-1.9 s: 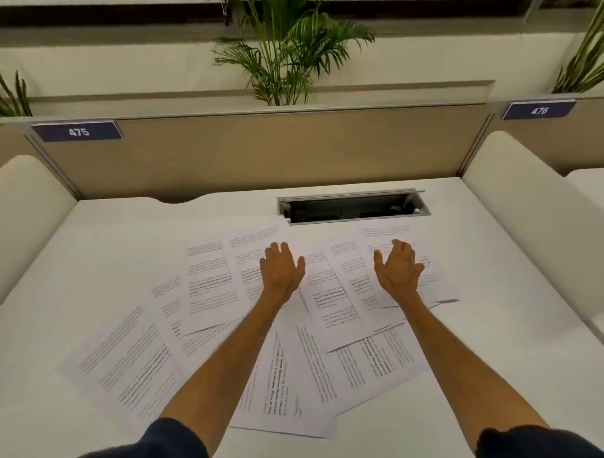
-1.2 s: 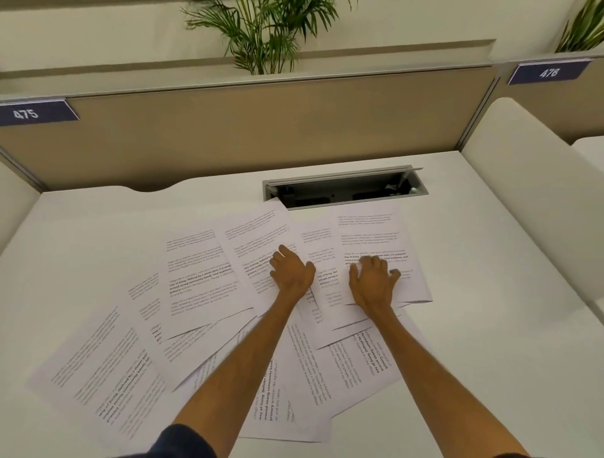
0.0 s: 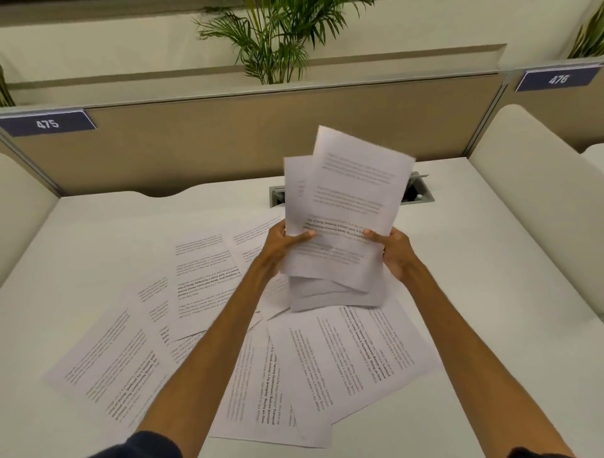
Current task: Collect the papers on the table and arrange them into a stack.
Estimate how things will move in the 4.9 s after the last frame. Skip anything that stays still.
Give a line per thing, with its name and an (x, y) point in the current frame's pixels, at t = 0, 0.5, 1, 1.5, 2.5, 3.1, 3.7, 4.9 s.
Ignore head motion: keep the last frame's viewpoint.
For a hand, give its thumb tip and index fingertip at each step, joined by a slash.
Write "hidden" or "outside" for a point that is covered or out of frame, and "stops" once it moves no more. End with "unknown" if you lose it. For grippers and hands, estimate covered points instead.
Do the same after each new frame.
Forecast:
stack of printed papers: (344, 219) (332, 263) (329, 243) (236, 276) (132, 305) (118, 306) (152, 308) (121, 262)
printed paper sheet: (257, 244) (257, 244) (257, 244) (257, 244) (188, 281) (163, 277) (152, 224) hidden
left hand: (317, 234)/(308, 224) (313, 222)/(299, 209) (307, 244)/(302, 231) (219, 269)/(214, 261) (122, 299)/(118, 291) (110, 300)/(105, 292) (128, 288)/(134, 288) (95, 238)/(82, 230)
right hand: (362, 235)/(363, 226) (355, 245)/(353, 229) (346, 246)/(350, 233) (308, 246)/(313, 248) (228, 295)/(271, 270) (224, 291)/(240, 282) (210, 249)/(223, 240) (172, 252)/(176, 232)

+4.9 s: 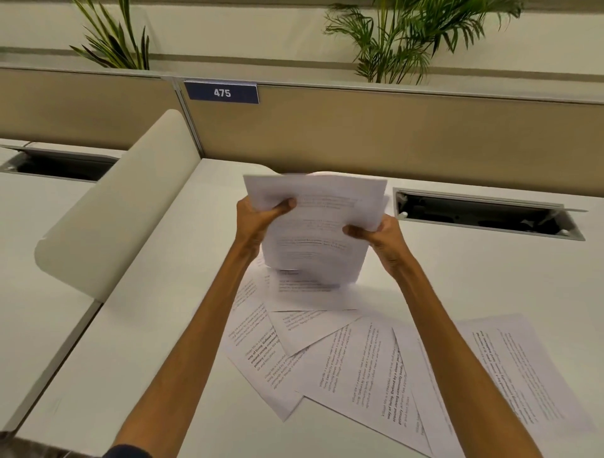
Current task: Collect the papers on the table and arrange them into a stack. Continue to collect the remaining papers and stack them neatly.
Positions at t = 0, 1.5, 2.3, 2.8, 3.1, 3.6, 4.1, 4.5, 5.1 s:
stack of printed papers: (314, 229) (230, 235) (279, 284) (277, 282) (292, 275) (307, 195) (309, 234) (286, 229) (256, 220)
printed paper sheet: (310, 288) (308, 259) (361, 146) (294, 263) hidden hidden hidden hidden hidden
printed paper sheet: (304, 323) (296, 319) (331, 218) (304, 325) hidden hidden hidden hidden hidden
printed paper sheet: (363, 373) (363, 373) (363, 373) (363, 373) (363, 373) (363, 373) (363, 373) (363, 373) (341, 350)
left hand: (293, 202)/(283, 193) (225, 248)/(216, 236) (266, 286)/(262, 274) (261, 251)/(265, 259) (277, 273)/(271, 261) (272, 216)/(270, 198) (281, 210)/(275, 196) (268, 239)/(262, 232) (246, 232)/(238, 222)
right hand: (345, 231)/(349, 213) (308, 289)/(336, 275) (375, 197)/(386, 193) (320, 279)/(338, 257) (320, 279)/(334, 262) (328, 224)/(332, 202) (330, 225)/(337, 208) (327, 298)/(341, 264) (332, 298)/(353, 281)

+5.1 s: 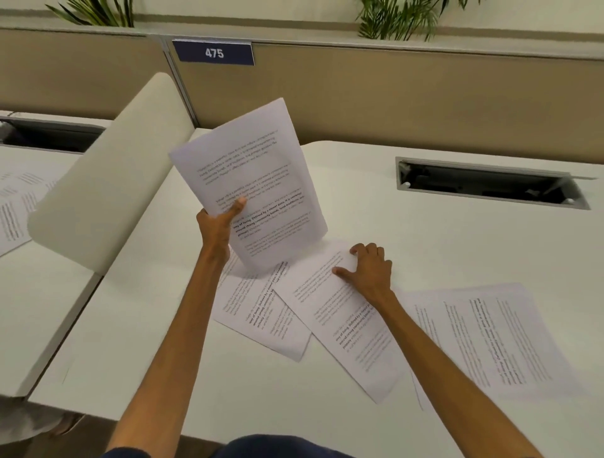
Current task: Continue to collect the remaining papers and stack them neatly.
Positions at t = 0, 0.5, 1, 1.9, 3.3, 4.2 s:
stack of printed papers: (255, 189) (240, 183) (238, 175) (268, 225) (279, 266) (325, 159)
printed paper sheet: (261, 304) (261, 304) (261, 304) (339, 178) (317, 214) (333, 44)
printed paper sheet: (342, 319) (317, 315) (307, 329) (361, 281) (352, 312) hidden
left hand: (244, 202)/(236, 192) (230, 199)/(221, 188) (230, 194)/(220, 185) (255, 222)/(246, 210) (287, 252)/(277, 242) (284, 163)/(279, 151)
right hand: (333, 269)/(354, 252) (292, 283)/(318, 244) (285, 284)/(293, 276) (358, 232)/(381, 228) (362, 247)/(383, 230) (350, 188)/(352, 168)

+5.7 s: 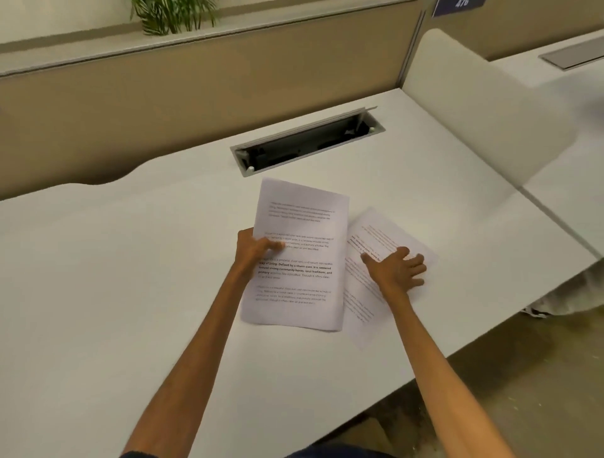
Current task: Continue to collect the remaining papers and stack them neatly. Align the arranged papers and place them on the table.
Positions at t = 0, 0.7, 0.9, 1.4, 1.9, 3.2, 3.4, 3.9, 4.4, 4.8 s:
stack of printed papers: (298, 255) (288, 260) (285, 264) (265, 280) (283, 283) (188, 228) (194, 224) (200, 235) (210, 254) (217, 275)
printed paper sheet: (382, 274) (376, 270) (370, 264) (315, 219) hidden hidden hidden hidden hidden hidden
left hand: (283, 249)/(279, 238) (273, 253)/(268, 241) (269, 257)/(263, 245) (225, 237)/(246, 246) (251, 262)/(247, 260) (187, 252)/(181, 247) (196, 247)/(186, 241) (123, 273)/(118, 261) (165, 279)/(149, 266) (157, 286)/(158, 272)
right hand: (362, 258)/(400, 255) (358, 266)/(402, 243) (376, 255)/(406, 231) (321, 210)/(345, 183) (293, 250)/(305, 244) (281, 255)/(284, 245) (279, 238)/(265, 235) (265, 232)/(262, 217) (261, 239)/(263, 234) (259, 243)/(258, 232)

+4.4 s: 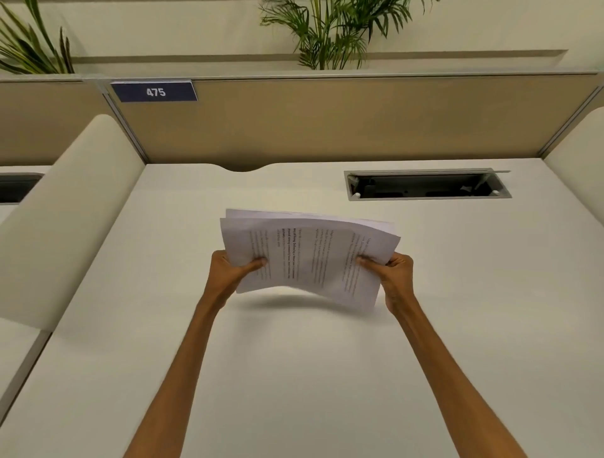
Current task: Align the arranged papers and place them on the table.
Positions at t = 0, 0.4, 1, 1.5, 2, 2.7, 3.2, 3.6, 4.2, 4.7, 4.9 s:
stack of printed papers: (310, 258) (309, 279) (310, 263) (309, 264) (320, 240) (309, 256) (309, 242) (294, 226) (297, 259) (301, 265) (302, 270)
left hand: (268, 264)/(260, 249) (261, 268)/(262, 257) (273, 267)/(264, 251) (277, 277)/(268, 263) (278, 277)/(274, 258) (286, 262)/(283, 244) (286, 259)/(281, 249) (286, 255)/(278, 239) (250, 266)/(244, 250) (263, 276)/(251, 261) (264, 277)/(253, 265)
right hand: (357, 262)/(361, 257) (355, 264)/(357, 255) (349, 277)/(356, 257) (360, 269)/(365, 264) (339, 252)/(342, 240) (329, 266)/(334, 250) (330, 270)/(333, 257) (327, 261)/(328, 244) (340, 258)/(343, 243) (340, 275)/(346, 260) (337, 279)/(345, 264)

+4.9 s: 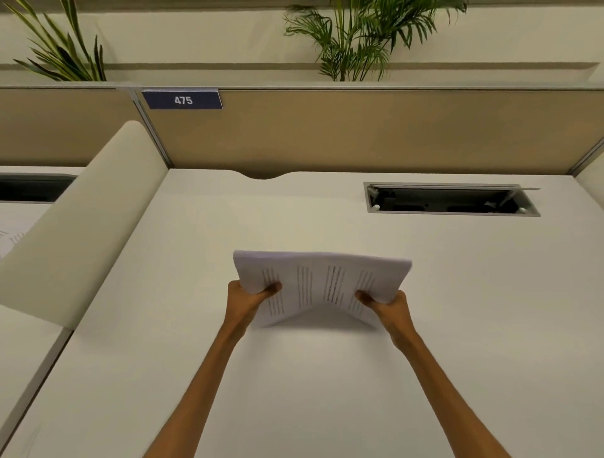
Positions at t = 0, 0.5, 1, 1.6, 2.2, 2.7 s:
stack of printed papers: (321, 283) (314, 260) (315, 263) (286, 261) (245, 232) (221, 216)
left hand: (282, 288)/(272, 276) (276, 247)/(269, 238) (265, 242)/(262, 237) (245, 259)/(243, 257) (204, 222)/(208, 231) (190, 206)/(188, 210)
right hand: (356, 294)/(365, 280) (385, 244)/(384, 239) (353, 239)/(348, 234) (317, 242)/(317, 241) (273, 222)/(276, 220) (256, 205)/(257, 203)

